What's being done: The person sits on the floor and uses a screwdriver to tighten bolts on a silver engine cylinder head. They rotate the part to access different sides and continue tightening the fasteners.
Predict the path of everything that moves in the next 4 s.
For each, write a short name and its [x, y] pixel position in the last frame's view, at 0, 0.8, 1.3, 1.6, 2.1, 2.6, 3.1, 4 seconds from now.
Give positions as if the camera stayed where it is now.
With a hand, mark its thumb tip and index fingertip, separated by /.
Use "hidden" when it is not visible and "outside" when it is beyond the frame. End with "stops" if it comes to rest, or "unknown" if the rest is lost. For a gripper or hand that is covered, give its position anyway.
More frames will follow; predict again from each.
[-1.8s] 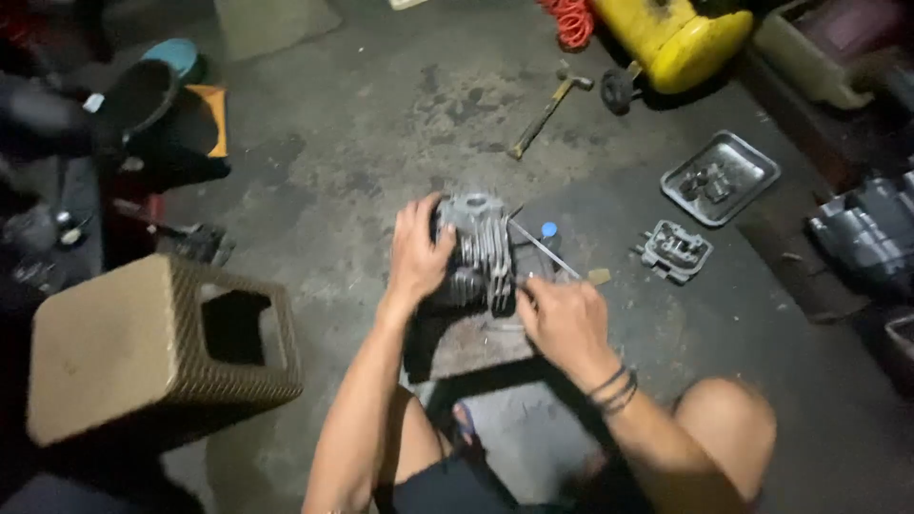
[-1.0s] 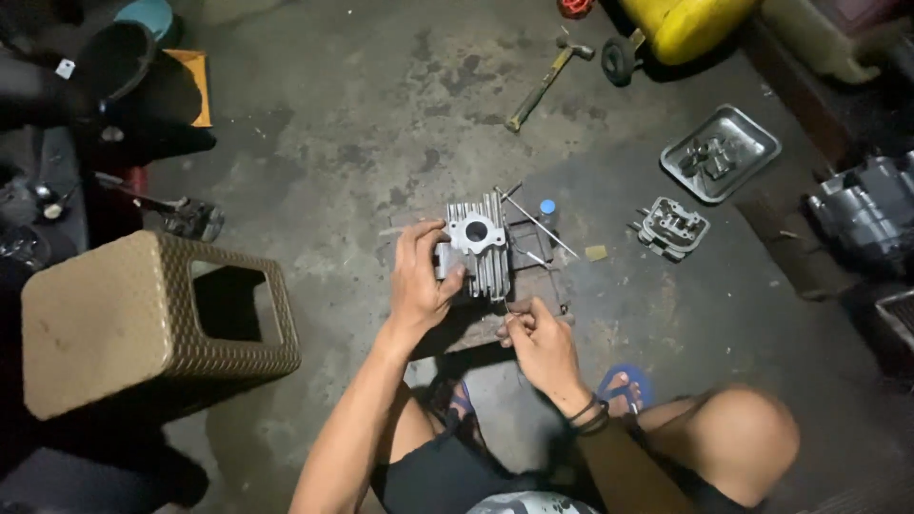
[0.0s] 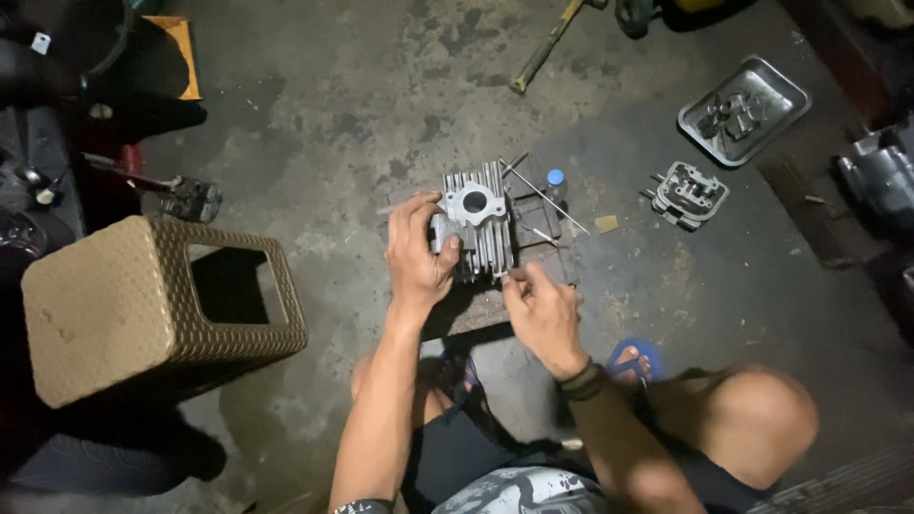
right hand: [509, 280]/[511, 280] [508, 270]/[510, 271] [511, 268]/[502, 287] [511, 269]/[505, 294] [509, 276]/[506, 302] [508, 272]/[509, 300] [509, 297]/[505, 327] [510, 274]/[510, 299]

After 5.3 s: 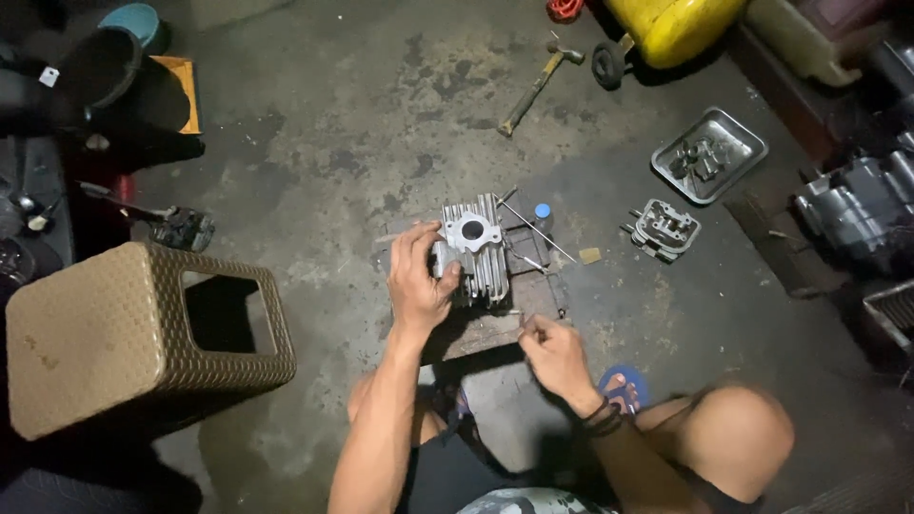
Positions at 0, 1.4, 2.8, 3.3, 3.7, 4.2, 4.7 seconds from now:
small thin metal screwdriver: [523, 324] [525, 324] [536, 332] [509, 320] [513, 230] [496, 228] [484, 220]
left hand: [462, 263]/[443, 239] [468, 268]/[448, 237] [521, 340]/[524, 324] [498, 334]/[502, 316] [444, 257]/[425, 229] [439, 213]/[450, 206] [441, 205]/[442, 202]
right hand: [524, 337]/[529, 347] [533, 346]/[537, 351] [553, 342]/[556, 334] [527, 330]/[517, 315] [527, 234]/[522, 227] [510, 226]/[505, 222] [499, 224]/[494, 216]

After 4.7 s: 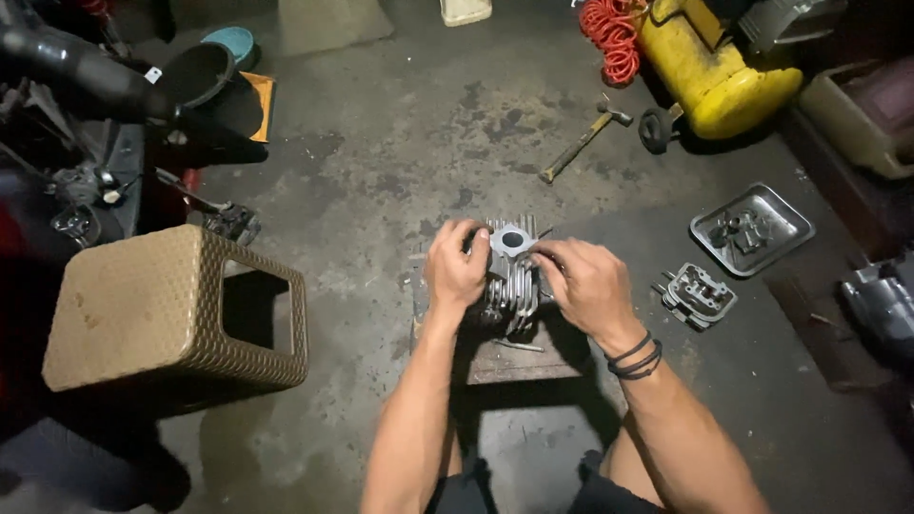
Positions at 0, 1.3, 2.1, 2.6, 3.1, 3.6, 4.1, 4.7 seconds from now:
small thin metal screwdriver: [526, 253] [546, 249] [552, 251] [543, 241] [538, 246] [536, 249] [536, 250] [543, 248]
left hand: [487, 234]/[488, 232] [489, 225]/[485, 228] [492, 223]/[482, 234] [494, 222]/[485, 231] [494, 222]/[485, 232] [492, 225]/[485, 234] [507, 226]/[489, 229] [499, 225]/[486, 233]
right hand: [540, 259]/[536, 250] [559, 250]/[560, 243] [561, 249]/[564, 244] [548, 242]/[550, 239] [544, 249]/[546, 245] [544, 253]/[545, 247] [545, 254]/[549, 252] [551, 248]/[557, 246]

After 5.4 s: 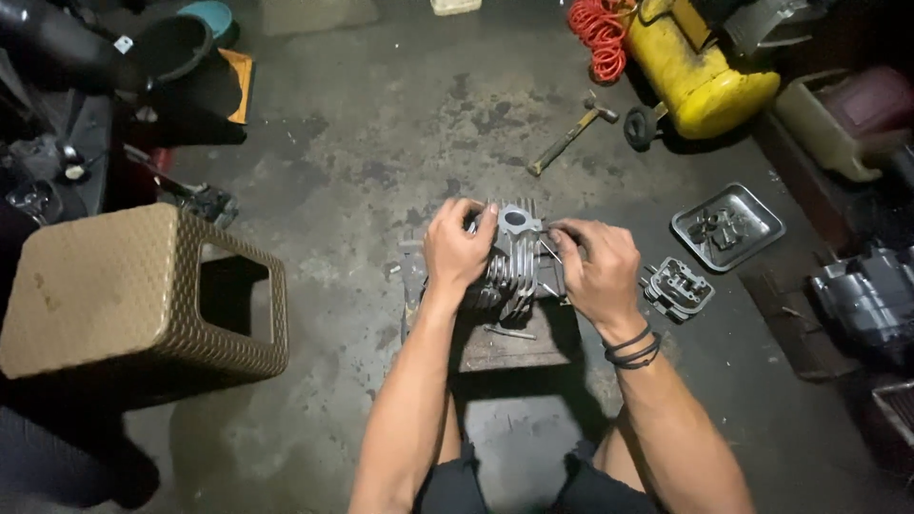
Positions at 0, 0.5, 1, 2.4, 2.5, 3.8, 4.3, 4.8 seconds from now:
small thin metal screwdriver: [544, 231] [518, 254] [519, 239] [518, 243] [516, 242] [506, 262] hidden hidden
left hand: [497, 209]/[483, 216] [500, 209]/[487, 218] [497, 208]/[485, 217] [498, 210]/[486, 218] [498, 209]/[486, 218] [486, 237]/[476, 232] [499, 264]/[479, 233] [498, 264]/[478, 230]
right hand: [556, 232]/[554, 228] [526, 267]/[528, 261] [529, 249]/[538, 247] [527, 250]/[526, 237] [525, 252]/[525, 239] [518, 283]/[513, 270] [515, 287]/[510, 273] [521, 275]/[510, 266]

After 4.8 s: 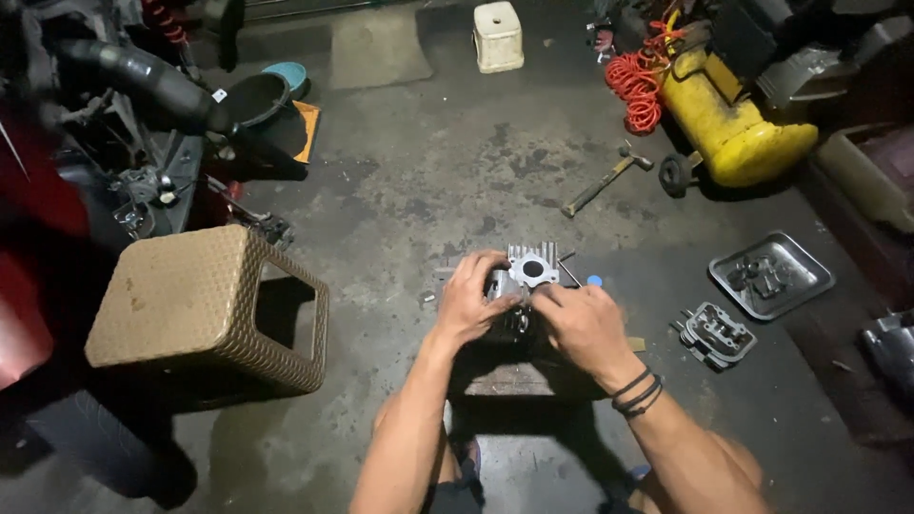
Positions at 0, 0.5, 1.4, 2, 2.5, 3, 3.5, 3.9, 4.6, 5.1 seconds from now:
small thin metal screwdriver: hidden hidden hidden hidden hidden hidden [529, 317] [559, 299] [544, 294] [540, 294]
right hand: [546, 311]/[535, 302] [543, 330]/[532, 314] [543, 322]/[535, 311] [542, 316]/[534, 305] [537, 317]/[534, 305] [538, 318]/[538, 309] [537, 341]/[536, 337] [573, 313]/[569, 301] [551, 299]/[555, 295] [550, 301]/[552, 296]

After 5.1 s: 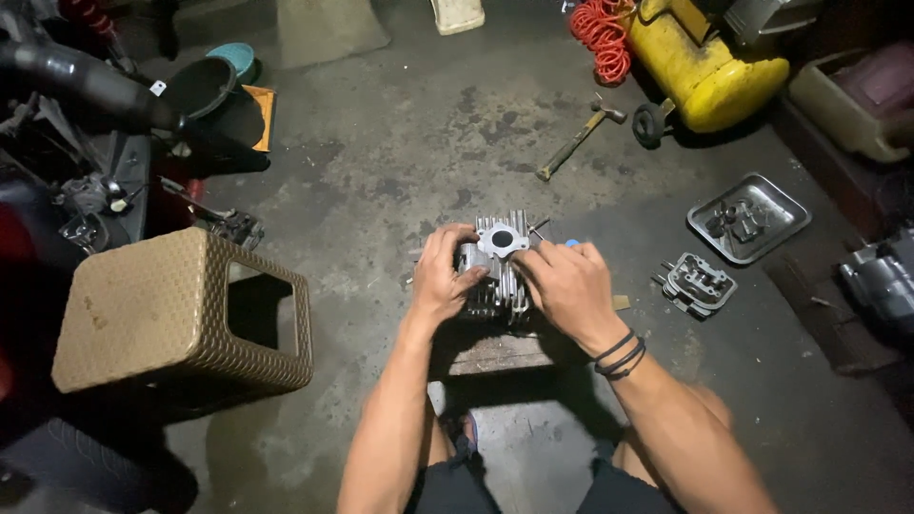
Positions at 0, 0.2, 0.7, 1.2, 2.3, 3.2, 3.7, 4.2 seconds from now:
right hand: [519, 265]/[520, 260] [516, 270]/[517, 266] [512, 270]/[521, 271] [514, 274]/[522, 272] [512, 277]/[518, 273] [513, 282]/[522, 279] [520, 275]/[521, 266] [519, 278]/[528, 275]

